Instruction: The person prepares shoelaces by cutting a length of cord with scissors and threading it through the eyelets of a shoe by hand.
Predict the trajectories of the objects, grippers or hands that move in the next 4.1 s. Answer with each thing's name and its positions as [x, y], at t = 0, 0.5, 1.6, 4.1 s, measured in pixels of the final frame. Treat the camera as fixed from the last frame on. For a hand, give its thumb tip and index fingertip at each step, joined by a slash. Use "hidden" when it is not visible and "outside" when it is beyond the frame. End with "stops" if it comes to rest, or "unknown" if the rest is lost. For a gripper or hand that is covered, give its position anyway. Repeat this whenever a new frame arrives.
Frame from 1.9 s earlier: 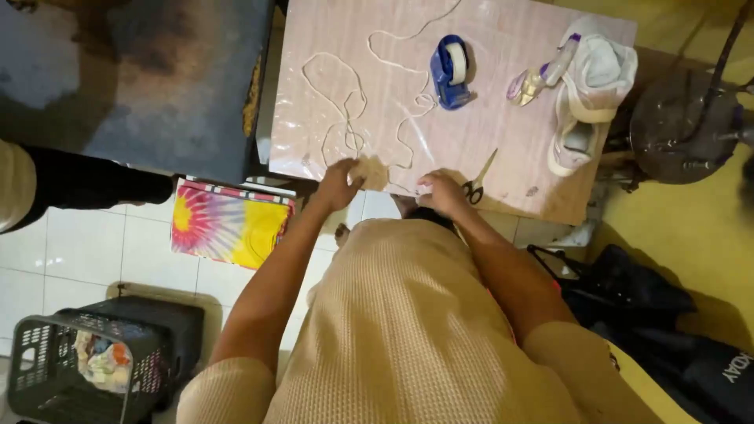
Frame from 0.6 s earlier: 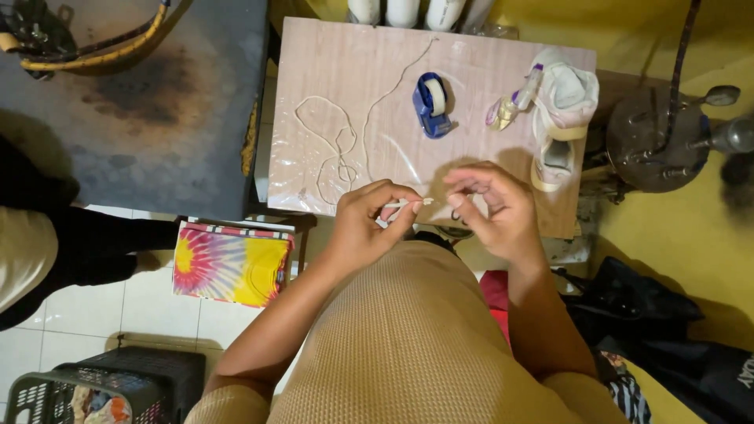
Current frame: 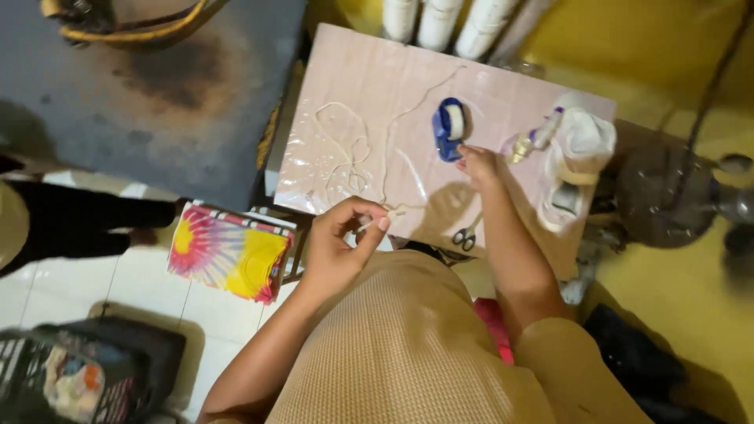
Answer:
left hand: [387, 219]/[386, 214] [388, 212]/[388, 208] [402, 188]/[403, 187] [342, 226]/[346, 212]
right hand: [457, 141]/[461, 146] [465, 140]/[467, 145] [440, 186]/[452, 144] unknown

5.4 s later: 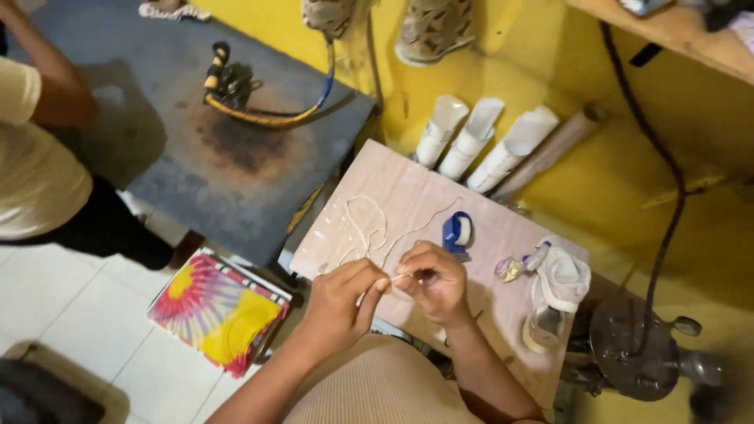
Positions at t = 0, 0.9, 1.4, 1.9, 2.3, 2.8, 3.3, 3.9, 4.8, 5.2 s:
white shoelace: [395, 241] [437, 231] [435, 238] [454, 233] [427, 241] [414, 244] [417, 243] stops
left hand: [385, 279]/[384, 290] [396, 273]/[403, 271] [398, 275]/[400, 282] [396, 275]/[396, 283] [397, 273]/[397, 289] [411, 289]/[395, 317] [417, 284]/[423, 279] [422, 282]/[430, 288] [422, 282]/[421, 309] [420, 288]/[421, 284]
right hand: [397, 280]/[401, 274] [401, 272]/[408, 270] [403, 284]/[410, 272] [400, 283]/[401, 265] [409, 279]/[411, 276] [410, 298]/[421, 290] [420, 280]/[430, 282] [422, 288]/[433, 281] [420, 294]/[425, 287] [423, 289]/[428, 281]

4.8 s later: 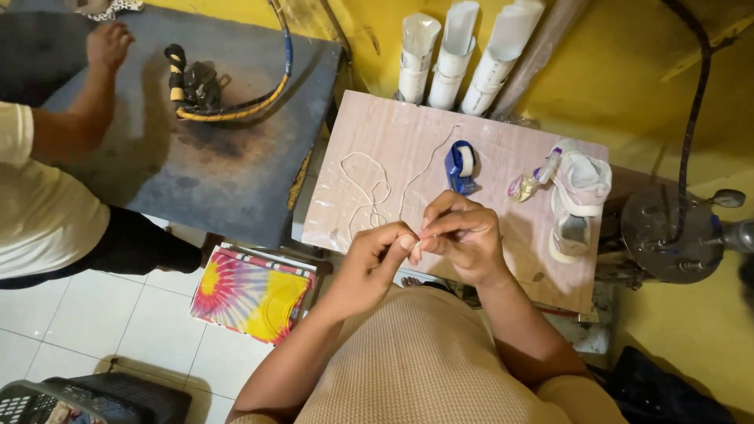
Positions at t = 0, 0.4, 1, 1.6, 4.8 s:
white shoelace: [404, 193] [408, 191] [407, 190] [409, 192] [459, 157]
left hand: [412, 233]/[417, 260] [416, 238]/[416, 234] [422, 239]/[424, 239] [427, 243]/[429, 240] [420, 214]/[447, 213]
right hand: [418, 245]/[422, 236] [422, 238]/[425, 229] [426, 240]/[430, 232] [429, 238]/[426, 232] [592, 125]/[638, 76]

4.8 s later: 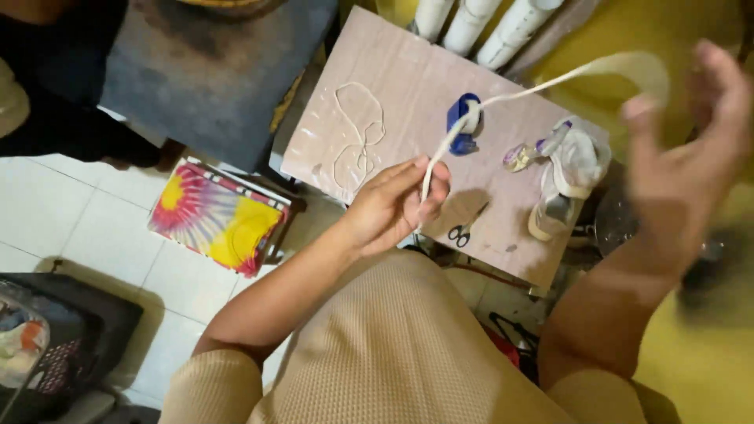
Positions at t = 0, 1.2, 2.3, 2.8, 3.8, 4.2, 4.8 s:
white shoelace: [477, 108] [414, 211] [409, 220] [406, 211] [378, 151] [390, 144] [409, 132]
left hand: [420, 164]/[448, 168] [408, 213]/[411, 206] [404, 219]/[406, 219] [402, 214]/[407, 205] [371, 159]/[378, 148] [385, 158]/[390, 141] [298, 130]/[317, 131]
right hand: [633, 102]/[711, 52] [415, 221]/[413, 209] [408, 230]/[414, 231] [409, 217]/[411, 214] unknown

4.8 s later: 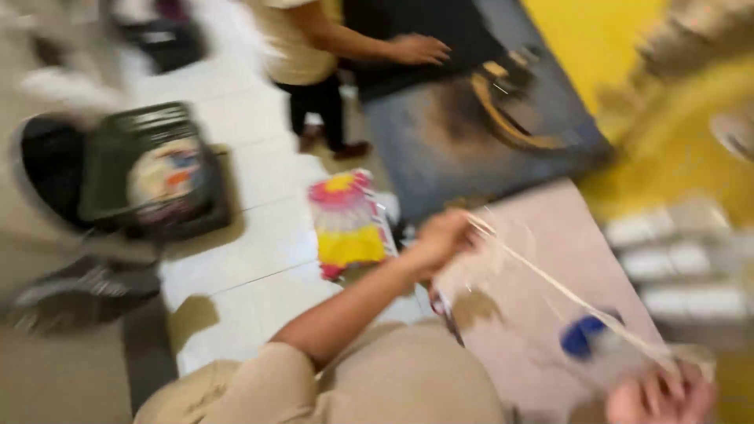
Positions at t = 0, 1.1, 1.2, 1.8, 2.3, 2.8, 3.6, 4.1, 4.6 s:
white shoelace: [554, 283] [564, 348] [579, 363] [592, 364] [584, 364] [541, 364] [576, 371] [554, 342] [578, 339]
black-handled scissors: [536, 403] [536, 403] [536, 403] [536, 403] [536, 403] [536, 403] [536, 403] [536, 403] [518, 396]
left hand: [468, 215]/[479, 225] [504, 309]/[514, 301] [516, 311]/[528, 297] [594, 356]/[595, 356] [589, 347]/[595, 352] [581, 365]/[597, 368] [562, 368]/[550, 368] [558, 354]/[553, 353] [588, 347]/[587, 349]

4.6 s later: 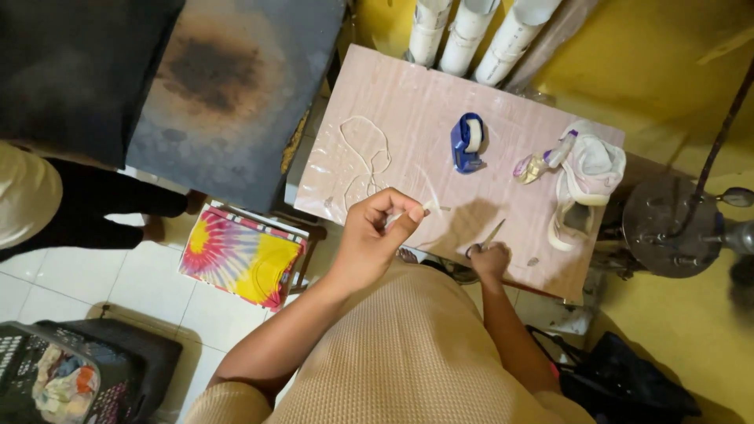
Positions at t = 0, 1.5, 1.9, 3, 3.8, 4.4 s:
black-handled scissors: [487, 241] [438, 235] [438, 232] [438, 225] [443, 225] [458, 226]
left hand: [422, 213]/[425, 214] [441, 216]/[437, 224] [441, 213]/[437, 223] [439, 206]/[437, 215] [436, 212]/[429, 219] [452, 228]/[448, 237]
right hand: [472, 249]/[491, 246] [434, 274]/[448, 241] [434, 273]/[447, 245] [433, 268]/[443, 241] [448, 271]/[448, 244] [481, 280]/[447, 247]

